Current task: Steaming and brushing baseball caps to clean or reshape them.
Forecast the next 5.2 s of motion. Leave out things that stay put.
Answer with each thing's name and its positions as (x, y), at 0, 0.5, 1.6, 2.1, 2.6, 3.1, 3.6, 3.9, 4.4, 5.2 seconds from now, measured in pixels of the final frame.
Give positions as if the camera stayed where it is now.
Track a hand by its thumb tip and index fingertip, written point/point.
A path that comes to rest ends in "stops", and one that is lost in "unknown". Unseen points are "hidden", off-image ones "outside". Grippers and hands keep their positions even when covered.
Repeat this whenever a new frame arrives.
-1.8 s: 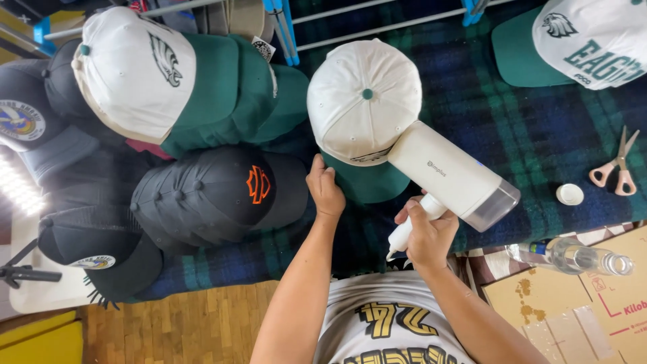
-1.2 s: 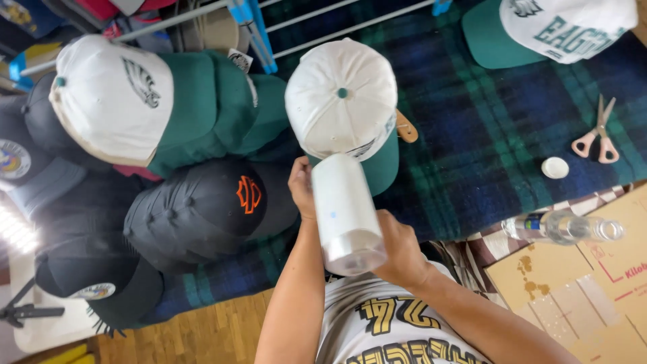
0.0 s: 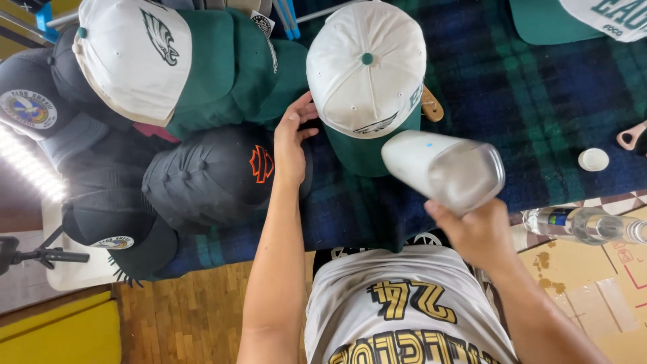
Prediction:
white handheld garment steamer: (443, 172) (313, 180) (481, 141) (459, 150) (455, 151) (461, 144) (507, 66) (507, 20) (495, 49) outside
left hand: (295, 115)/(310, 94) (250, 102)/(304, 91) (349, 168)/(324, 144) (361, 169)/(326, 140) (363, 167)/(328, 138) (359, 169)/(325, 142) (363, 168)/(328, 139) stops
right hand: (431, 200)/(443, 218) (332, 212)/(345, 185) (450, 178)/(451, 179) (418, 176)/(423, 169) (415, 176)/(418, 168) (422, 171)/(428, 161) (484, 120)/(486, 112) (497, 73)/(503, 88) (496, 86)/(483, 87) outside

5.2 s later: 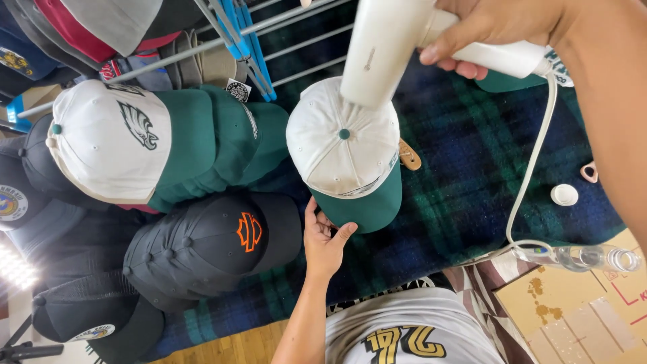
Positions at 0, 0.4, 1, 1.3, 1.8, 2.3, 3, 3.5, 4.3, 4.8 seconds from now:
white handheld garment steamer: (399, 40) (432, 54) (493, 126) (502, 122) (500, 128) stops
wooden bristle brush: (407, 154) (407, 154) (407, 154) (407, 154) (407, 154) (422, 138) (391, 225) (298, 222) (323, 191) (396, 175)
left hand: (352, 223)/(315, 195) (351, 220)/(314, 192) (351, 218)/(313, 190) (350, 219)/(313, 191) (351, 221)/(311, 192) (352, 222)/(311, 192) (313, 222)/(311, 194) (298, 224)/(310, 193) (300, 229)/(317, 206) (341, 225)/(313, 199)
right hand: (427, 65)/(418, 51) (450, 84)/(438, 87) (496, 146)/(482, 150) (504, 141)/(492, 145) (463, 145)/(471, 147) (435, 155)/(432, 136) (407, 237)/(414, 241) (328, 221)/(319, 211) (355, 216)/(361, 200) (428, 193)/(424, 198)

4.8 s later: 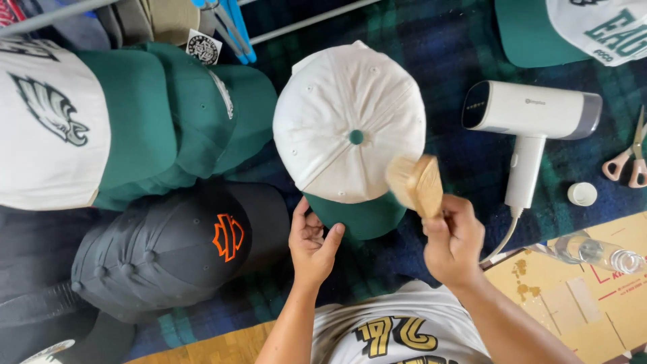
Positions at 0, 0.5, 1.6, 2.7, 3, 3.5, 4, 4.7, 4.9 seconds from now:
white handheld garment steamer: (532, 117) (532, 117) (532, 117) (532, 117) (532, 117) (532, 117) (532, 112) (509, 201) (484, 213)
wooden bristle brush: (425, 194) (434, 101) (385, 12) (302, 218) (413, 208) (447, 126) (442, 136) stops
left hand: (339, 226)/(306, 193) (339, 225)/(308, 193) (342, 221)/(313, 188) (278, 233)/(314, 203) (286, 228)/(303, 185) (331, 218)/(311, 191) (333, 219)/(313, 193) (329, 216)/(312, 190) (329, 216)/(312, 190)
right hand: (449, 200)/(439, 202) (472, 126)/(461, 134) outside/(427, 17) (330, 231)/(315, 222) (443, 215)/(434, 205) (454, 163)/(452, 157) (505, 170)/(521, 159) (472, 245)/(472, 227) (434, 252)/(440, 243)

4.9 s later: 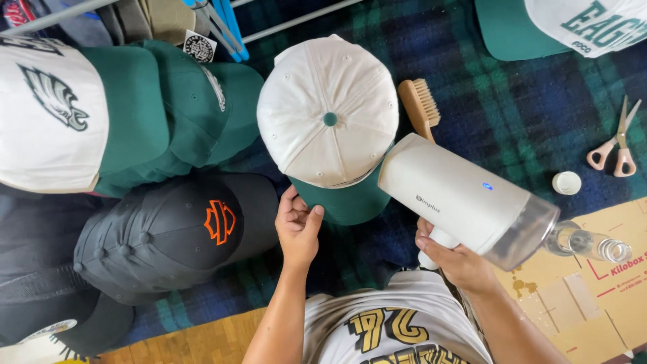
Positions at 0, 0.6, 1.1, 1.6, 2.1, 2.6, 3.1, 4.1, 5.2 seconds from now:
white handheld garment steamer: (465, 202) (407, 245) (346, 250) (300, 241) (299, 242) (297, 244) (301, 242) (327, 254) (432, 232)
left hand: (317, 207)/(301, 183) (316, 206)/(300, 182) (283, 212)/(297, 182) (260, 217)/(289, 213) (264, 216)/(293, 204) (262, 219)/(290, 215) (263, 217)/(293, 216) (271, 213)/(299, 183) (318, 205)/(303, 181)
right hand: (417, 241)/(423, 232) (415, 267)/(426, 238) (375, 277)/(374, 252) (327, 274)/(331, 251) (323, 274)/(329, 253) (322, 273)/(327, 256) (325, 271)/(331, 252) (357, 277)/(357, 254) (407, 251)/(404, 236)

